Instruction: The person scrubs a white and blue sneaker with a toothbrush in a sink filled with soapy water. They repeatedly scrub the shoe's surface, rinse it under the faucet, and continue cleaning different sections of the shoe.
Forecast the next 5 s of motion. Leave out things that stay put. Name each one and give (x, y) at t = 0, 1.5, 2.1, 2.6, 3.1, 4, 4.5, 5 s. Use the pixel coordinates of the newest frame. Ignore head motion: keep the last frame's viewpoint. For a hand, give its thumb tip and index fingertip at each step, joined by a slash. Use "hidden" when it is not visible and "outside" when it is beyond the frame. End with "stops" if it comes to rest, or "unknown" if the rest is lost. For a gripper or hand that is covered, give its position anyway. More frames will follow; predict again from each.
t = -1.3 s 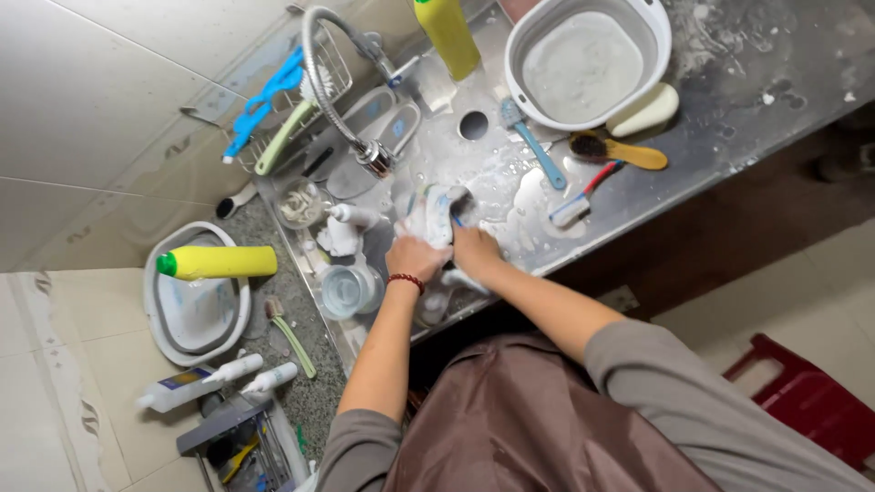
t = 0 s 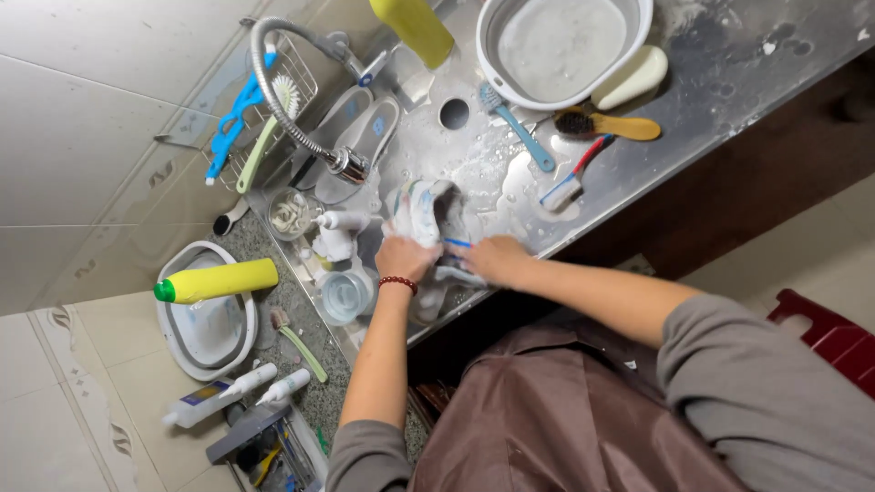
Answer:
white and blue sneaker: (429, 238) (439, 235) (440, 235) (441, 238) (439, 242) (439, 232) (451, 232) (455, 225)
blue and red scrub brush: (458, 245) (481, 245) (464, 260) (471, 257) (478, 253) hidden hidden (489, 206)
left hand: (442, 246)/(399, 193) (450, 248)/(410, 191) (452, 255)/(416, 191) (451, 294)/(424, 228) (446, 283)/(415, 234) (441, 271)/(411, 219) (445, 270)/(421, 222) (465, 261)/(424, 203)
right hand: (463, 272)/(447, 254) (492, 267)/(469, 250) (474, 265)/(478, 262) (475, 263)/(483, 248) (481, 259)/(483, 246) (482, 251)/(498, 240) (485, 239)/(495, 226) (489, 215)/(483, 197)

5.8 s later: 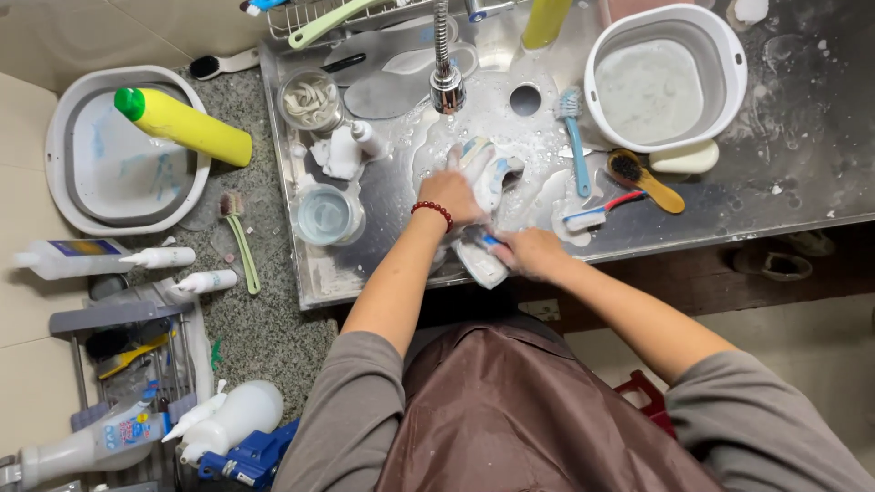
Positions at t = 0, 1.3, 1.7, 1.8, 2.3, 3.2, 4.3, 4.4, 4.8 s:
blue and red scrub brush: (488, 242) (497, 183) (486, 203) (491, 223) (482, 200) (486, 185) (510, 186) (496, 180) (495, 179)
red-handled scrub brush with blue tip: (603, 210) (603, 210) (603, 210) (603, 210) (603, 210) (603, 210) (603, 210) (631, 234) (640, 234)
left hand: (486, 226)/(492, 146) (478, 218)/(482, 144) (474, 222)/(481, 145) (466, 224)/(486, 154) (469, 224)/(482, 160) (473, 220)/(484, 148) (478, 209)/(478, 139) (476, 223)/(482, 150) (477, 220)/(481, 150)
right hand: (489, 250)/(488, 239) (487, 213)/(488, 202) (484, 228)/(486, 219) (489, 237)/(488, 222) (478, 227)/(473, 218) (481, 224)/(479, 220) (515, 211)/(498, 192) (504, 193)/(493, 183) (503, 201)/(493, 194)

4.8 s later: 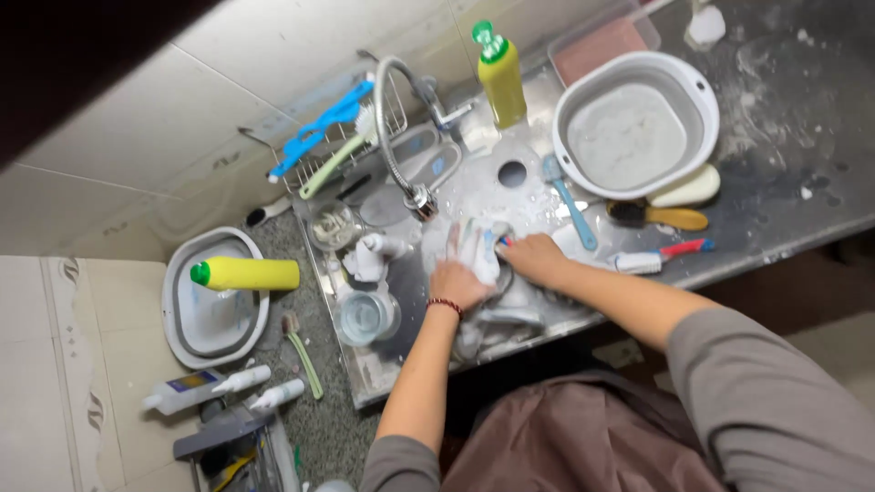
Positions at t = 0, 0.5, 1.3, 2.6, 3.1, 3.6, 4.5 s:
blue and red scrub brush: (505, 242) (503, 244) (506, 279) (502, 279) (497, 275) hidden hidden
right hand: (517, 259)/(507, 255) (508, 250)/(505, 238) (508, 290)/(510, 274) (510, 286)/(516, 284) (516, 294)/(516, 290) (502, 268)/(501, 263) (507, 261)/(518, 260)

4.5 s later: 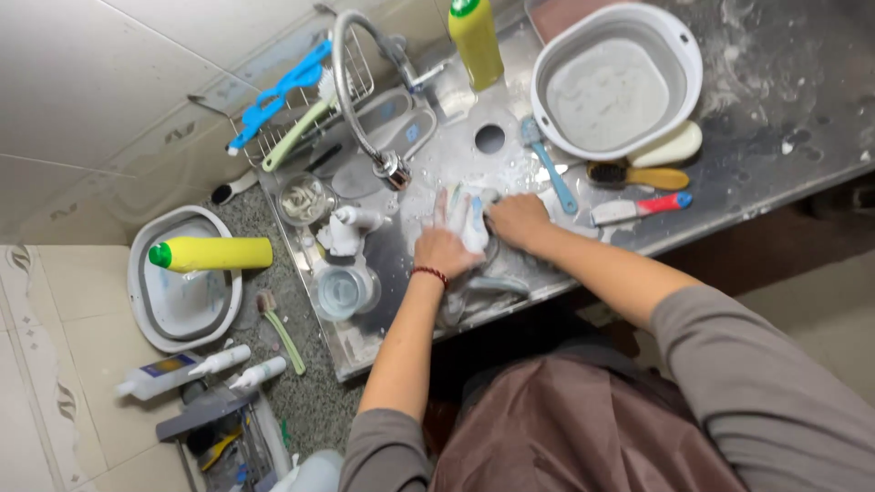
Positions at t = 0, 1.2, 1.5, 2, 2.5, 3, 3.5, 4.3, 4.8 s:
white and blue sneaker: (469, 243) (467, 243) (467, 245) (466, 241) (464, 241) (465, 241) (460, 241) (465, 247) (450, 250)
blue and red scrub brush: hidden (507, 211) (495, 231) (495, 241) (496, 251) (498, 255) (500, 259) (498, 214) (542, 247)
left hand: (478, 261)/(468, 194) (479, 260)/(465, 193) (478, 265)/(464, 196) (479, 254)/(458, 189) (478, 253)/(454, 189) (479, 255)/(456, 190) (472, 254)/(454, 189) (475, 259)/(462, 194) (451, 245)/(433, 194)
right hand: (489, 231)/(501, 229) (496, 232)/(498, 221) (489, 240)/(488, 228) (491, 243)/(497, 241) (496, 259)/(509, 254) (490, 250)/(494, 243) (499, 272)/(503, 262) (499, 241)/(494, 227) (542, 265)/(543, 236)

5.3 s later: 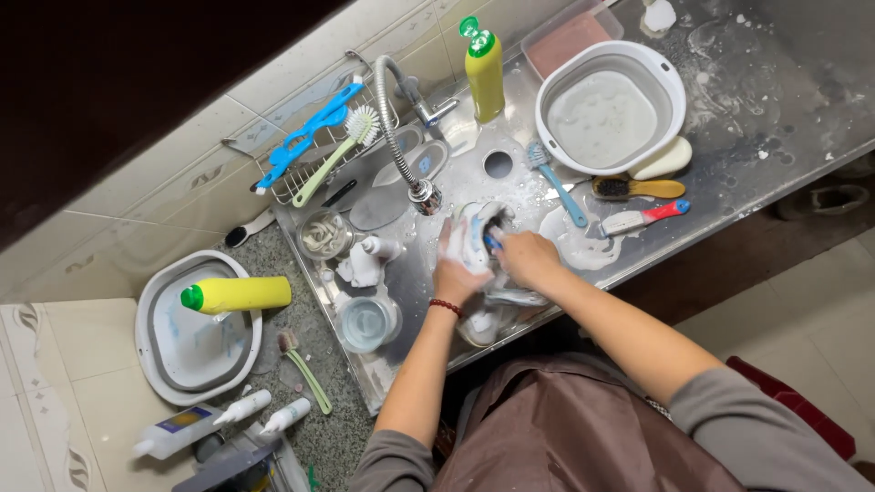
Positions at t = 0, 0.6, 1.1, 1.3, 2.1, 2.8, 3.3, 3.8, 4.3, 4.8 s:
white and blue sneaker: (480, 262) (482, 280) (492, 251) (487, 251) (510, 267) (485, 251) (450, 248) (446, 243) (464, 249) (471, 243)
blue and red scrub brush: (494, 242) (507, 277) (538, 204) (523, 204) (470, 294) (455, 306) (441, 308) (427, 310) (439, 313) (443, 315)
left hand: (490, 271)/(463, 218) (492, 278)/(469, 223) (479, 256)/(477, 264) (490, 262)/(491, 271) (454, 280)/(474, 291) (446, 279)/(433, 269) (425, 274)/(403, 273) (421, 274)/(411, 272) (428, 273)/(417, 270) (434, 269)/(426, 266)
right hand: (496, 251)/(497, 239) (518, 277)/(521, 256) (534, 227)/(538, 232) (515, 233)/(518, 237) (506, 292)/(507, 289) (471, 291)/(475, 306) (467, 288)/(484, 286) (453, 302)/(463, 306) (464, 297)/(481, 309) (468, 293)/(478, 307)

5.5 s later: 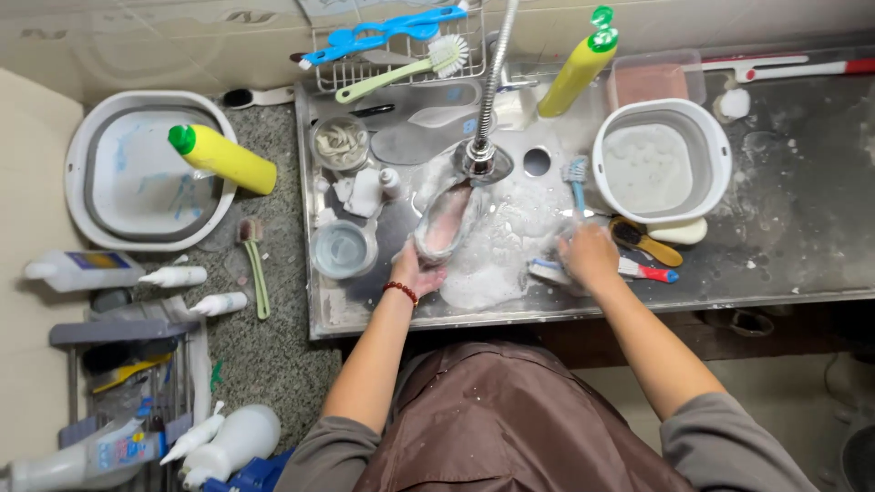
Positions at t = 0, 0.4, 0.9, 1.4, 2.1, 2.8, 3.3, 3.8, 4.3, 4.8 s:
white and blue sneaker: (451, 212) (452, 207) (472, 207) (477, 206) (470, 194) (454, 198) (473, 217) (480, 202) (482, 242) (454, 244)
light blue long-handled brush: (578, 195) (557, 221) (483, 249) (485, 214) (473, 213) (461, 213) (478, 238) hidden hidden hidden
left hand: (411, 233)/(434, 249) (435, 250)/(413, 230) (463, 221)/(447, 193) (480, 228)/(467, 204) (465, 221)/(468, 217) (472, 221)/(467, 210) (465, 221)/(466, 201) (482, 228)/(484, 215) (436, 209)/(449, 200) (417, 210)/(431, 202)
right hand: (552, 242)/(567, 229) (569, 240)/(573, 219) (503, 280)/(499, 264) (487, 239)/(492, 240) (474, 226)/(470, 220) (474, 240)/(476, 237) (490, 258)/(491, 238) (496, 237)/(500, 238) (508, 253)/(498, 239) (458, 253)/(457, 249)

